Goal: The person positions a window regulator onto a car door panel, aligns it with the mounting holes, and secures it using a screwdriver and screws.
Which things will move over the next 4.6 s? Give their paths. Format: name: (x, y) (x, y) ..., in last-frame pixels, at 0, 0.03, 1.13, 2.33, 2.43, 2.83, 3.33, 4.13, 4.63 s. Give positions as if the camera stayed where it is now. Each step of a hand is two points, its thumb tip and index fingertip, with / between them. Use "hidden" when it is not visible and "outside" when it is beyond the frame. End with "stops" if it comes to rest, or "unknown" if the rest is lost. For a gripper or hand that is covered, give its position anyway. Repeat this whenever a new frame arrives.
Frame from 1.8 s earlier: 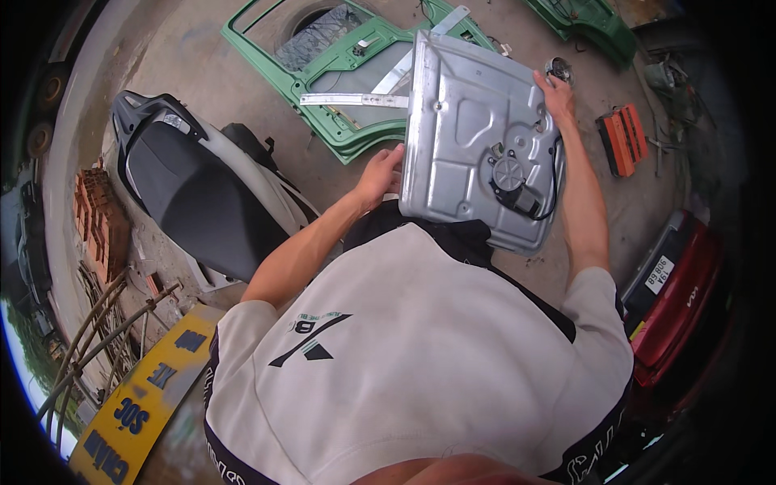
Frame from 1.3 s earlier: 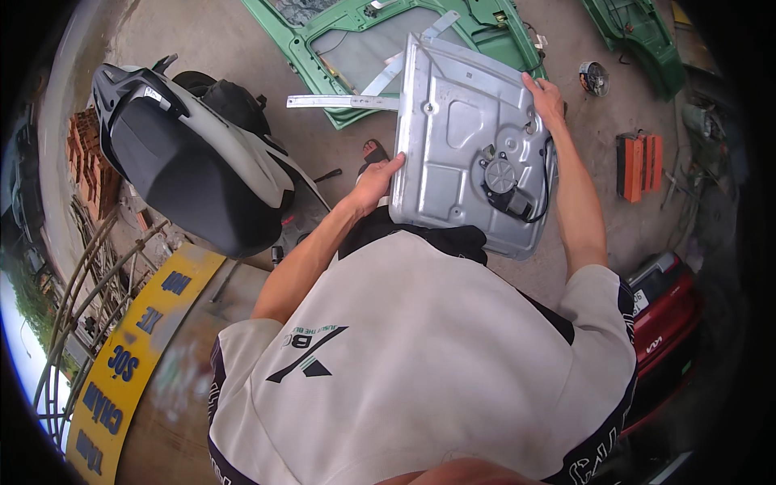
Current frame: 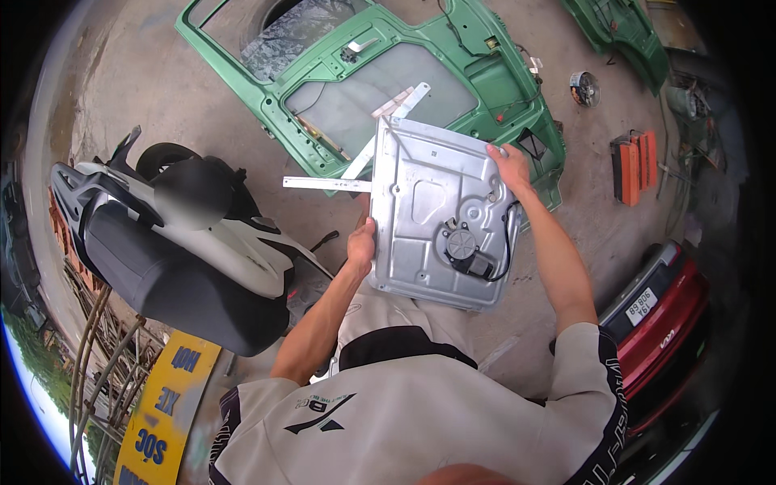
orange-handled screwdriver: hidden hidden hidden (500, 293) (500, 293) (462, 283) (487, 303) (443, 208) (440, 199)
left hand: (371, 217)/(379, 222) (373, 216)/(380, 222) (357, 213)/(356, 217) (434, 305)/(428, 312) (433, 302)/(427, 309) (433, 300)/(430, 307) (434, 304)/(431, 310) (420, 190)/(423, 187) (418, 184)/(425, 187)
right hand: (488, 145)/(500, 148) (489, 146)/(502, 148) (490, 191)/(496, 188) (455, 285)/(446, 285) (451, 277)/(446, 276) (450, 251)/(447, 252) (468, 303)/(468, 309) (449, 219)/(449, 202) (444, 212)/(443, 194)

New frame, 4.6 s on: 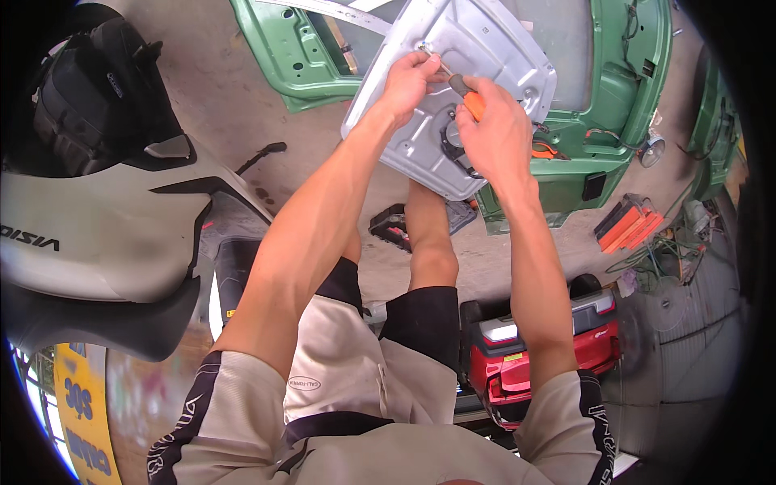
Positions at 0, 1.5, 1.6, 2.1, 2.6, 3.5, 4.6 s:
orange-handled screwdriver: (461, 86) (469, 60) (472, 70) (478, 77) (465, 73) (419, 140) (502, 218)
left hand: (436, 55)/(443, 62) (403, 59)/(406, 47) (405, 59)/(410, 46) (412, 54)/(421, 56) (414, 55)/(418, 50) (357, 80)/(354, 69) (390, 209)/(387, 210)
right hand: (465, 109)/(473, 84) (453, 63)/(465, 69) (454, 61)/(465, 73) (468, 79)/(477, 77) (449, 71)/(459, 79) (415, 151)/(416, 154) (497, 214)/(500, 216)

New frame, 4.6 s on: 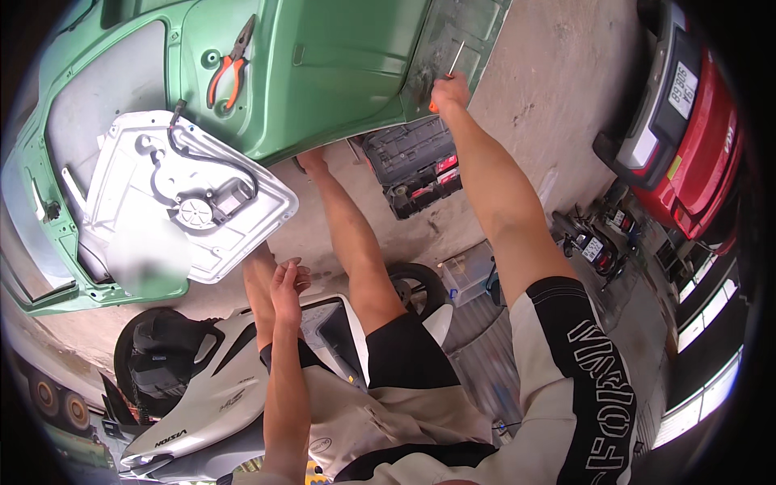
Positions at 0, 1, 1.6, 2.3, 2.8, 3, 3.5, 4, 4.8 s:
silver window regulator panel with motor: (182, 194) (182, 194) (182, 194) (184, 187) (190, 184) (191, 189) (226, 228) (238, 242) (238, 273)
orange-handled pliers: (230, 67) (230, 67) (248, 40) (337, 34) stops
left hand: (291, 262)/(299, 259) (289, 249)/(295, 246) (256, 258)/(266, 253) (184, 265)/(180, 270) (157, 239)/(171, 227) (161, 252)/(174, 239) (200, 287)/(213, 278) (193, 286)/(212, 283) (175, 302)/(191, 306)
right hand: (438, 82)/(449, 75) (330, 150)/(336, 145) (247, 57)/(252, 37) (274, 104)/(284, 89) (221, 141)/(246, 124) (222, 135)/(247, 124) (268, 169)/(294, 159) (301, 200)/(328, 197) (313, 226)/(336, 233)

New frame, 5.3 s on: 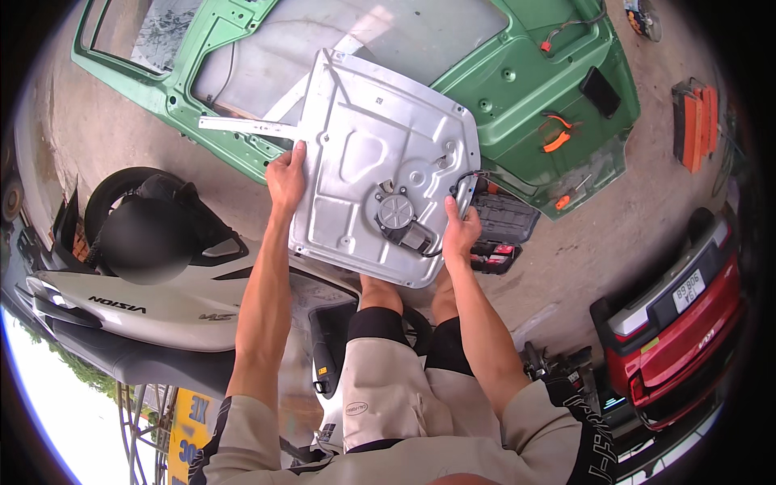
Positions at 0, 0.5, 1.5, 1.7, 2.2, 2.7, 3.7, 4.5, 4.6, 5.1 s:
silver window regulator panel with motor: (382, 170) (407, 147) (401, 144) (413, 147) (432, 147) (446, 142) (370, 144) (370, 149) (386, 150) (414, 150)
left hand: (302, 142)/(301, 168) (328, 133)/(331, 157) (321, 124)/(319, 148) (334, 131)/(335, 156) (351, 140)/(358, 166) (363, 145)/(376, 167) (289, 116)/(288, 135) (290, 120)/(289, 144) (301, 125)/(300, 150) (333, 140)/(338, 162)
right hand: (450, 196)/(452, 213) (474, 174)/(479, 186) (462, 177)/(466, 194) (479, 172)/(484, 189) (502, 160)/(510, 178) (517, 147)/(525, 163) (423, 185)/(425, 194) (423, 191)/(426, 198) (439, 188)/(441, 197) (482, 170)/(488, 189)

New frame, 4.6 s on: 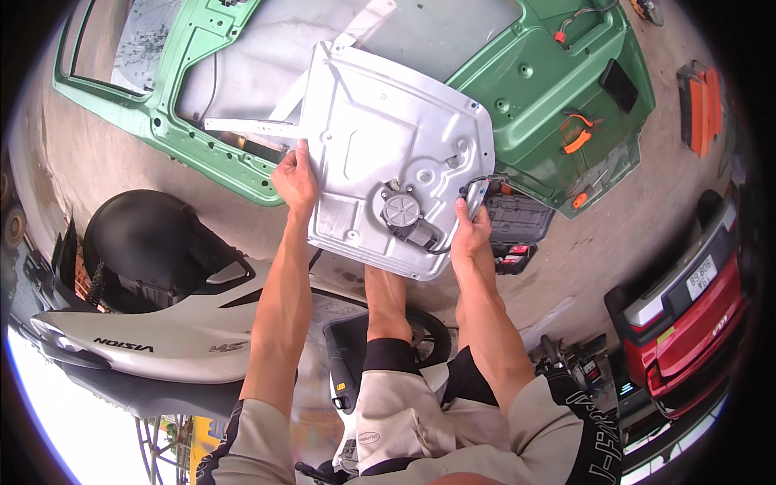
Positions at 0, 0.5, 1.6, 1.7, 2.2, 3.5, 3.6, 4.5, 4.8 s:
silver window regulator panel with motor: (395, 160) (425, 158) (371, 163) (369, 163) (364, 155) (336, 155) (354, 157) (337, 183) (354, 185)
left hand: (299, 141)/(302, 167) (337, 154)/(345, 177) (277, 134)/(278, 149) (275, 133)/(276, 148) (279, 128)/(281, 139) (267, 97)/(259, 113) (274, 104)/(267, 119) (262, 143)/(259, 153) (274, 147)/(272, 162)
right hand: (457, 199)/(459, 207) (502, 176)/(508, 195) (432, 210)/(435, 208) (429, 212)/(432, 208) (416, 204)/(420, 198) (416, 172)/(412, 168) (432, 169)/(428, 163) (410, 193)/(406, 194) (433, 182)/(429, 178)

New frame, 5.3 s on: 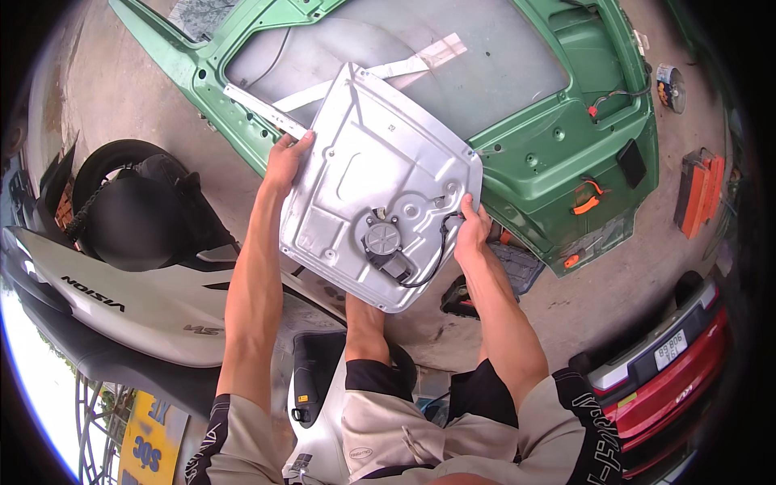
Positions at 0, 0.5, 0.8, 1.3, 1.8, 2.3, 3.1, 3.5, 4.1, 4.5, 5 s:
silver window regulator panel with motor: (380, 188) (393, 203) (399, 201) (397, 202) (382, 196) (358, 158) (477, 121) stops
left hand: (312, 128)/(312, 138) (326, 158)/(322, 176) (321, 156)/(308, 165) (338, 104)/(345, 123) (338, 96)/(331, 113) (287, 63)/(286, 83) (350, 85)/(369, 96) (350, 89)/(363, 96) (403, 165)/(406, 165) (374, 130)/(362, 131) (356, 68)/(366, 81)
right hand: (469, 192)/(464, 188) (479, 212)/(468, 208) (482, 210)/(471, 205) (482, 211)/(468, 207) (477, 212)/(465, 208) (459, 142)/(448, 149) (535, 46)/(531, 57) (527, 37)/(534, 50) (576, 184)/(574, 193) (552, 188)/(535, 194) (546, 184)/(534, 186)

